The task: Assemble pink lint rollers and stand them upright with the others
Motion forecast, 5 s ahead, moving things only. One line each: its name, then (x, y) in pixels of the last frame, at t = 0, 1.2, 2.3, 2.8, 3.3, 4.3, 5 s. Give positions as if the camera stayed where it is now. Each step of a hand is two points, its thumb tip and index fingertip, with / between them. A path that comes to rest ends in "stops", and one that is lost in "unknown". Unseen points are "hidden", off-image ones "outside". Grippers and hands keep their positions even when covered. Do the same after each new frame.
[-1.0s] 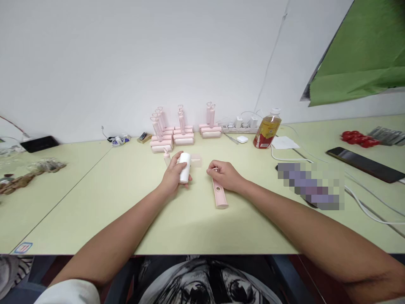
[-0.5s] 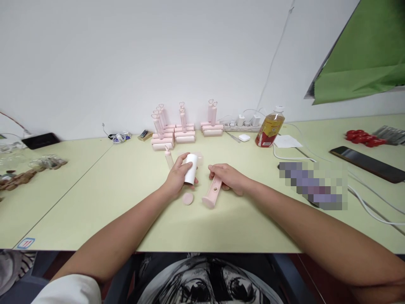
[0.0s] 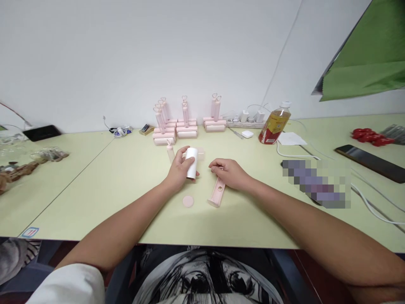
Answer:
white lint roll: (191, 163) (191, 164) (194, 161) (198, 160) (199, 162) (204, 172) (205, 174)
round pink end cap: (187, 201) (191, 213) (204, 171) (204, 171) (203, 173) (203, 189) (202, 190)
left hand: (195, 158)/(190, 148) (194, 156)/(189, 151) (196, 154)/(190, 157) (200, 156)/(195, 154) (203, 160)/(199, 152) (212, 176)/(205, 157) (210, 175)/(210, 161)
right hand: (213, 168)/(209, 171) (196, 221)/(197, 219) (205, 171)/(205, 172) (205, 170)/(210, 171) (205, 174)/(203, 168) (213, 160)/(216, 164) (214, 158)/(215, 162)

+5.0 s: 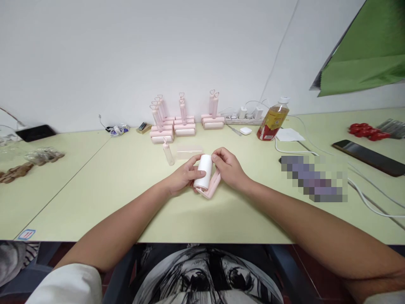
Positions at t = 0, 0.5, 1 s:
pink lint roller frame: (213, 184) (210, 186) (201, 187)
left hand: (209, 173)/(208, 158) (203, 176)/(206, 160) (201, 184)/(210, 163)
right hand: (212, 156)/(213, 160) (209, 158)/(209, 161) (207, 156)/(206, 165)

